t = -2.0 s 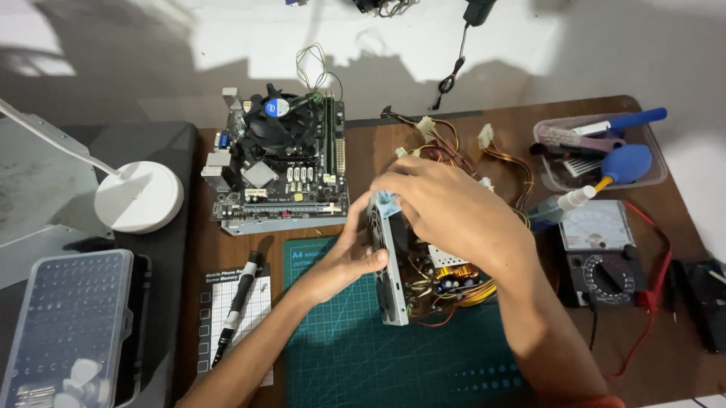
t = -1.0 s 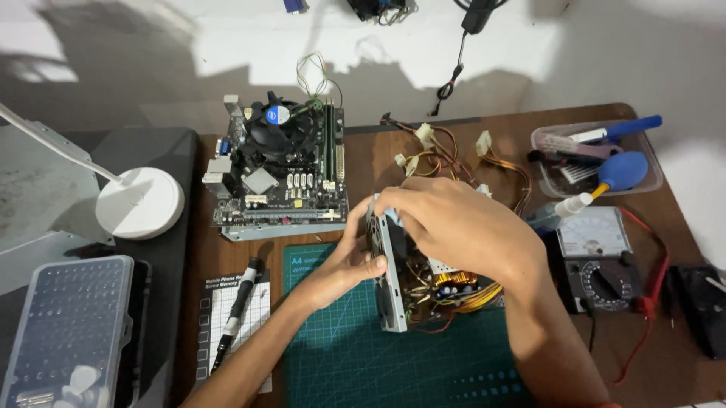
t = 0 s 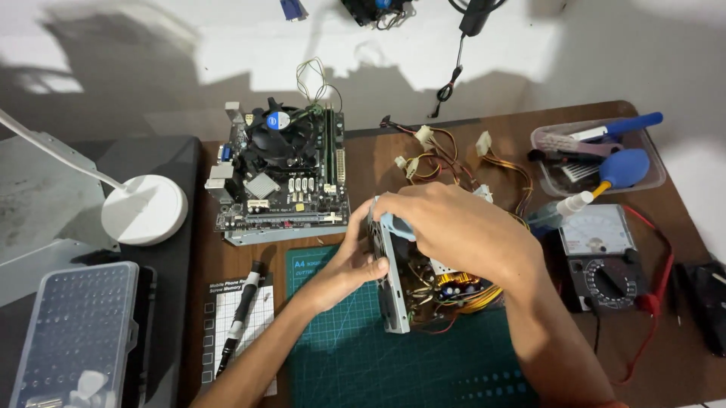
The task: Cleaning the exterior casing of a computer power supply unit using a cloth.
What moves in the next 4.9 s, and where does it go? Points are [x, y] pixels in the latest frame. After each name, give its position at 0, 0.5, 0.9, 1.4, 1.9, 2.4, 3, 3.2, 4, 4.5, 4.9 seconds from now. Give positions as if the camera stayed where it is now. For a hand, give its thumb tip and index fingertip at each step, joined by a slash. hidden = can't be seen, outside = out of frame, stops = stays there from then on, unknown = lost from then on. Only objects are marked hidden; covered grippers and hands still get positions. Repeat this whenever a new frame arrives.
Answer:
left hand: [398, 262]/[384, 196] [396, 258]/[381, 190] [397, 259]/[382, 193] [395, 257]/[384, 190] [379, 231]/[381, 196] [375, 237]/[378, 206] [383, 240]/[377, 199] stops
right hand: [422, 222]/[360, 199] [400, 238]/[376, 223] [407, 227]/[382, 212] [409, 227]/[381, 215] [413, 221]/[385, 208] [418, 222]/[372, 195] [399, 229]/[375, 215] [402, 227]/[380, 200] [398, 227]/[397, 226] [401, 219]/[384, 211] [396, 227]/[390, 215]

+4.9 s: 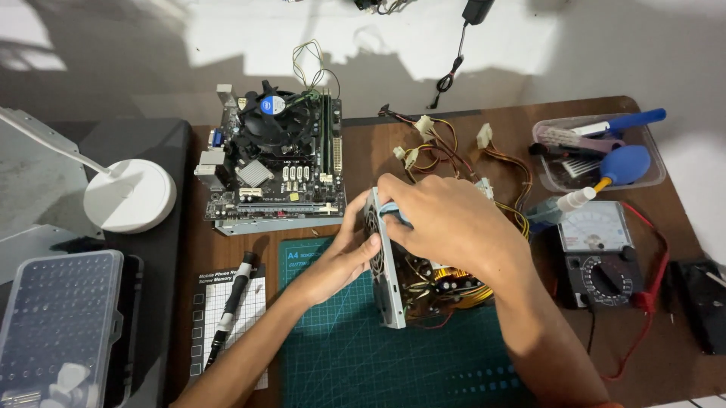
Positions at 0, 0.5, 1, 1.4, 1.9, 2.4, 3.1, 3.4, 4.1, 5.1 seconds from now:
light blue cleaning cloth: [391, 211] [397, 207] [398, 206] [390, 171] [387, 215] [393, 207] [398, 215] [403, 211] [400, 210] [394, 204]
right hand: [395, 220]/[389, 207] [403, 210]/[377, 194] [402, 209]/[371, 187] [391, 209]/[390, 215] [399, 220]/[400, 230] [410, 212]/[391, 212] [392, 225]/[380, 227] [398, 218]/[377, 219] [394, 229]/[388, 215] [393, 212]/[394, 205]

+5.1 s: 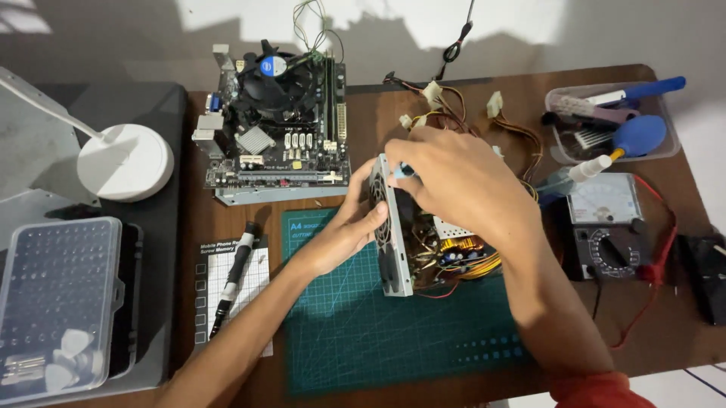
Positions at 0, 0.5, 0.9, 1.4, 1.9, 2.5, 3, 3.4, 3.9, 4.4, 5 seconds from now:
light blue cleaning cloth: [403, 171] [416, 199] [419, 167] [416, 205] [408, 185] [407, 169] [417, 177] [389, 176] [390, 199] [382, 180] [385, 184]
left hand: [385, 207]/[386, 157] [386, 208]/[383, 159] [385, 207]/[384, 158] [386, 207]/[385, 160] [395, 198]/[389, 150] [387, 207]/[386, 161] [385, 208]/[383, 159] [387, 206]/[388, 167] [388, 212]/[384, 162] [384, 212]/[379, 158] [363, 222]/[376, 162]
right hand: [401, 179]/[402, 172] [406, 225]/[410, 216] [415, 186]/[419, 162] [420, 214]/[411, 219] [422, 187]/[407, 172] [405, 171]/[409, 157] [441, 177]/[415, 172] [430, 201]/[395, 189] [400, 191]/[390, 178] [367, 217]/[359, 137] [350, 230]/[352, 139]

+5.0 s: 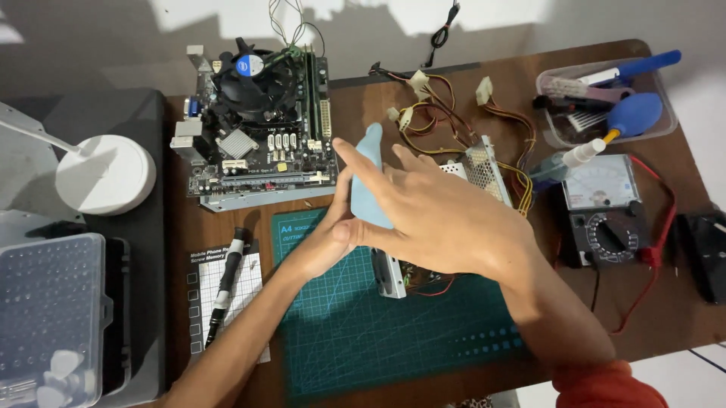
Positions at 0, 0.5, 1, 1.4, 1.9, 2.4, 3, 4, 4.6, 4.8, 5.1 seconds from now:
light blue cleaning cloth: [369, 184] [368, 175] [378, 200] [373, 205] [391, 212] [378, 184] [432, 167] [419, 185] [446, 178] [458, 181] [429, 196]
left hand: [349, 223]/[363, 158] [375, 207]/[364, 154] [375, 208]/[369, 157] [375, 210]/[366, 156] [370, 203]/[365, 159] [375, 210]/[370, 157] [377, 198]/[373, 147] [394, 226]/[374, 149] [396, 228]/[376, 151] [391, 228]/[373, 155] [398, 228]/[377, 148]
right hand: [333, 234]/[332, 138] [343, 198]/[342, 136] [404, 187]/[384, 154] [390, 192]/[400, 188] [421, 197]/[392, 207] [391, 192]/[371, 182] [442, 167]/[418, 134] [425, 191]/[418, 188] [446, 173]/[434, 156] [458, 172]/[448, 168] [418, 196]/[418, 192]

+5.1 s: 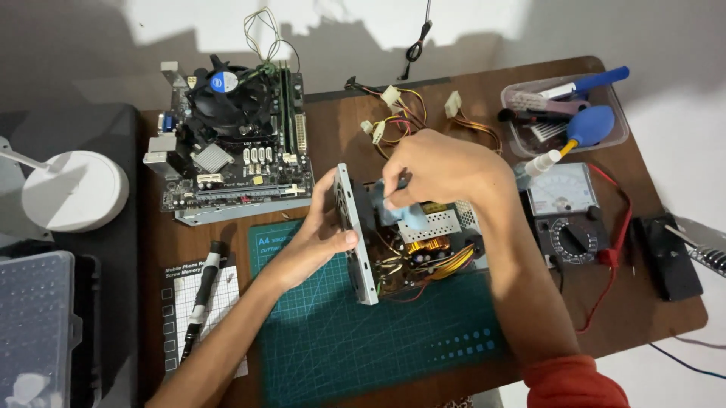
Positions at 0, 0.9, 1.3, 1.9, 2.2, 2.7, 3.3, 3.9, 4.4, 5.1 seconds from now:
light blue cleaning cloth: [400, 206] [414, 189] [392, 190] [411, 183] [406, 183] [412, 183] [392, 188] [392, 179] [384, 186] [406, 181]
right hand: [390, 206]/[390, 202] [422, 189]/[414, 191] [398, 205]/[399, 190] [415, 182]/[411, 181] [415, 201]/[415, 181] [418, 192]/[414, 187] [402, 200]/[393, 193] [397, 187]/[365, 158] [389, 193]/[389, 180] [407, 179]/[388, 180]

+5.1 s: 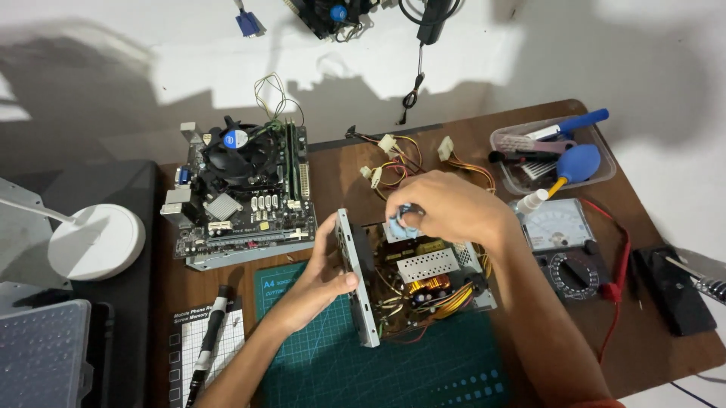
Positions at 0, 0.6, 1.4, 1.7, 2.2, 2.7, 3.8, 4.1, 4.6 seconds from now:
right hand: [403, 220]/[386, 221] [391, 235]/[380, 231] [395, 232]/[390, 230] [400, 233]/[403, 237] [396, 224]/[395, 229] [405, 234]/[402, 228] [407, 223]/[398, 224] [408, 223]/[399, 226] [405, 234]/[400, 237]

